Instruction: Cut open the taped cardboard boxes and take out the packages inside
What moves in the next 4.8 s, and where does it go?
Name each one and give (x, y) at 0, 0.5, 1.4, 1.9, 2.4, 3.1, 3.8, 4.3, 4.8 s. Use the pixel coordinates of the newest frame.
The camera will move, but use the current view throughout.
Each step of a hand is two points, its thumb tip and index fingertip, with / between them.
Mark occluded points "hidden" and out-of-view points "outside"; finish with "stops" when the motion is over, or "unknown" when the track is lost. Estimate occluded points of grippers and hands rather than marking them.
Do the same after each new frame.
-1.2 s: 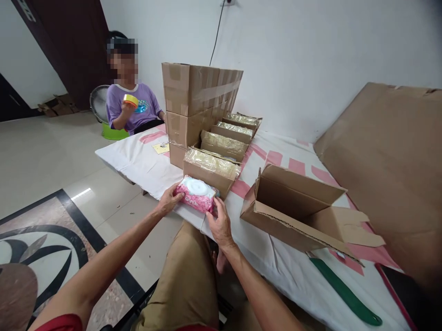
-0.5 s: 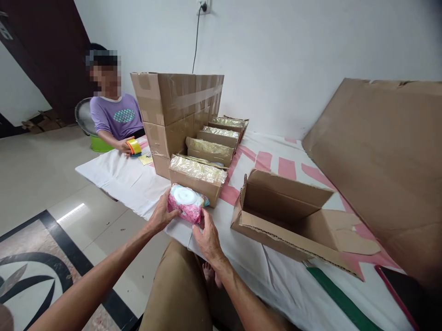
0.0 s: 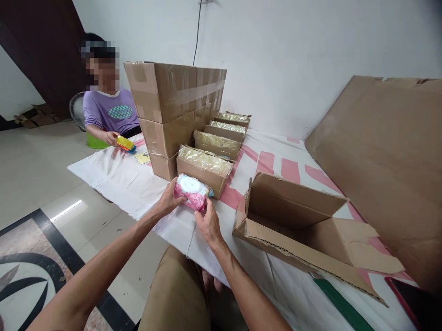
pink wet wipes pack: (192, 192) (193, 189) (200, 197) (200, 197) (200, 197) hidden hidden hidden hidden
open cardboard box with torn flaps: (298, 225) (298, 225) (298, 225) (298, 235) (225, 228) (181, 202) (181, 202) (182, 202) (186, 196)
left hand: (186, 197)/(179, 177) (189, 195)/(180, 174) (251, 245)/(238, 201) (261, 224)/(249, 199) (179, 226)/(176, 209) (152, 204)/(146, 190) (184, 236)/(160, 212) (186, 234)/(162, 210) (190, 227)/(166, 203)
right hand: (197, 211)/(202, 194) (198, 208)/(204, 191) (349, 295)/(363, 267) (330, 261)/(334, 238) (260, 272)/(261, 243) (199, 238)/(210, 214) (200, 246)/(205, 223) stops

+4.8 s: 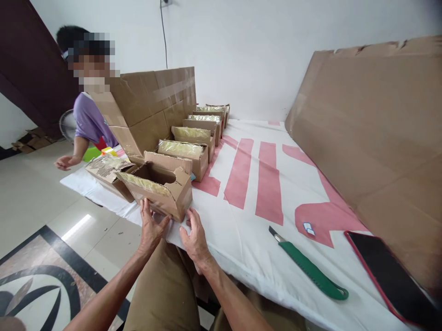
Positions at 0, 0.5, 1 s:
left hand: (170, 214)/(147, 197) (151, 221)/(137, 204) (120, 189)/(111, 178)

